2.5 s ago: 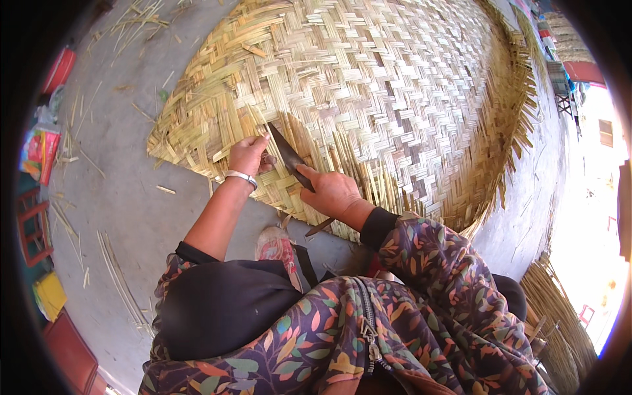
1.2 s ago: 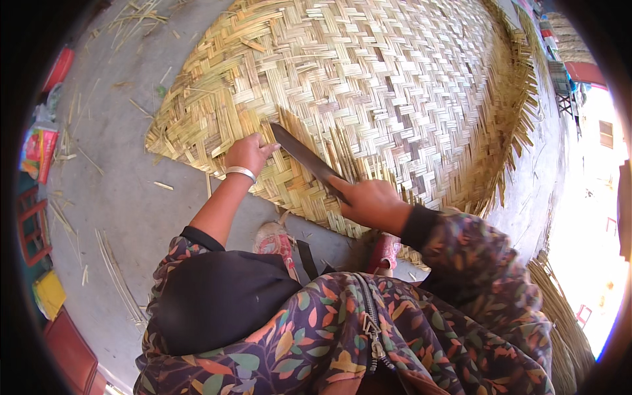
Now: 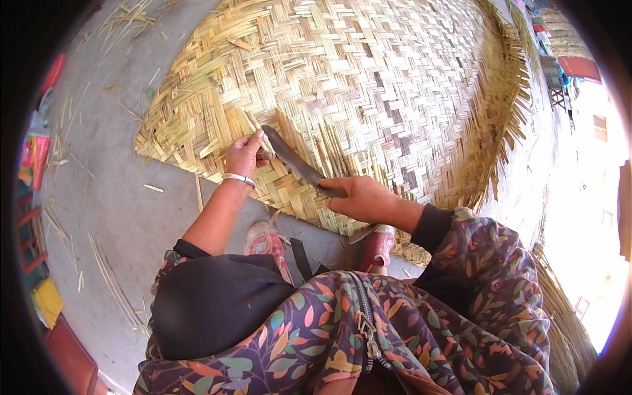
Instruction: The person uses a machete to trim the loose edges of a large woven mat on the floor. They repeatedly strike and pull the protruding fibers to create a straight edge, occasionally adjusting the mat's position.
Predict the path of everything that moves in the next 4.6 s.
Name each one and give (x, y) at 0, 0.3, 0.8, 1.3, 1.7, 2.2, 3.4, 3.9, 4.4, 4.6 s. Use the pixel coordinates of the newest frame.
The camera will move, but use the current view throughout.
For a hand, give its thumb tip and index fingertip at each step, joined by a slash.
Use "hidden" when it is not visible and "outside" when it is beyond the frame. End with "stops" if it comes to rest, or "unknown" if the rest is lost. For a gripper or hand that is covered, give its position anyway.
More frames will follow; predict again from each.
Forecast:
machete with dark steel blade: (299, 165) (295, 162) (297, 156) (333, 183) (311, 180) (324, 169) (316, 162) (361, 187) (344, 196) (347, 187)
left hand: (263, 131)/(262, 138) (267, 132)/(264, 140) (276, 128)/(273, 138) (271, 144)/(256, 149) (291, 150)/(292, 153) (288, 144)/(286, 151) (295, 136)/(285, 143) (296, 150)/(283, 147) (314, 160)/(312, 163) (312, 157)/(310, 164)
right hand: (332, 205)/(327, 186) (323, 206)/(318, 183) (316, 193)/(311, 166) (374, 223)/(360, 195) (361, 225)/(343, 200) (356, 208)/(346, 188) (335, 196)/(327, 171) (406, 233)/(391, 201) (388, 238)/(371, 219) (379, 224)/(366, 206)

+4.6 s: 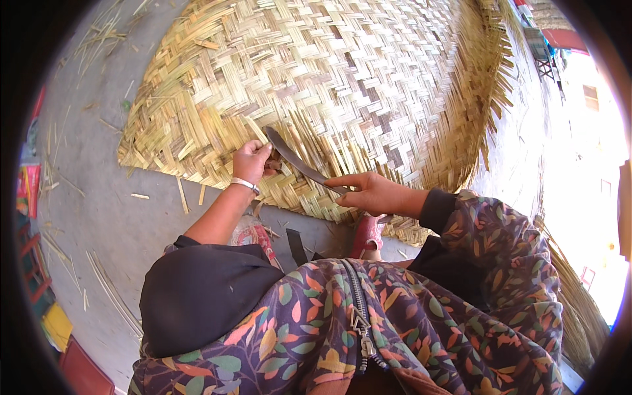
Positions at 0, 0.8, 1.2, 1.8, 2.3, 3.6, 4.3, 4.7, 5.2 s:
machete with dark steel blade: (303, 168) (299, 155) (332, 176) (310, 186) (323, 164) (311, 150) (372, 165) (348, 167) (352, 173)
left hand: (271, 143)/(270, 150) (275, 133)/(274, 144) (275, 148)/(265, 146) (295, 150)/(284, 155) (293, 147)/(284, 156) (290, 130)/(289, 141) (296, 141)/(289, 141) (317, 146)/(309, 143) (322, 148)/(314, 156)
right hand: (339, 203)/(328, 185) (321, 192)/(315, 167) (377, 214)/(362, 187) (366, 227)/(344, 202) (367, 201)/(351, 183) (332, 186)/(321, 159) (417, 207)/(399, 179) (400, 211)/(378, 183) (395, 209)/(378, 193)

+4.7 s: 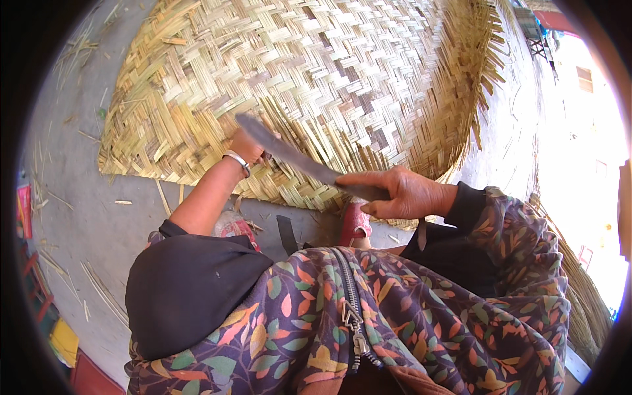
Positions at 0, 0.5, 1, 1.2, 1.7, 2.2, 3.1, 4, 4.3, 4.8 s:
machete with dark steel blade: (304, 163) (315, 167) (310, 161) (300, 156) (299, 153) (255, 142) (131, 139) (177, 128) (192, 123) (189, 128)
left hand: (280, 139)/(272, 137) (286, 141)/(277, 150) (279, 136)/(277, 145) (279, 139)/(277, 147) (289, 145)/(275, 153) (246, 158)/(227, 158) (146, 180)/(126, 173) (147, 177)/(131, 168) (154, 153)/(138, 140) (157, 151)/(144, 137)
right hand: (368, 210)/(341, 179) (366, 206)/(347, 188) (344, 201)/(333, 175) (324, 192)/(315, 165) (324, 190)/(313, 161) (340, 202)/(310, 163) (167, 170)/(152, 145) (217, 151)/(203, 127) (240, 142)/(220, 124) (240, 141)/(218, 127)

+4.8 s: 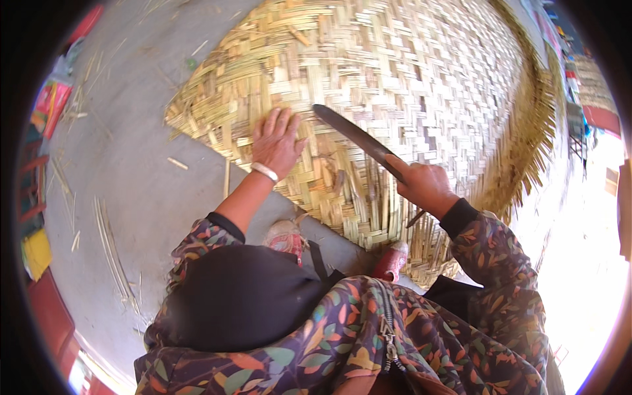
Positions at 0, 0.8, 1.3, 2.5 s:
machete with dark steel blade: (362, 140) (303, 110) (314, 117) (318, 112)
left hand: (308, 137)/(298, 114) (262, 133)/(239, 111) (255, 141)/(237, 119) (239, 116)/(224, 96)
right hand: (407, 180)/(392, 157) (345, 164)/(335, 129) stops

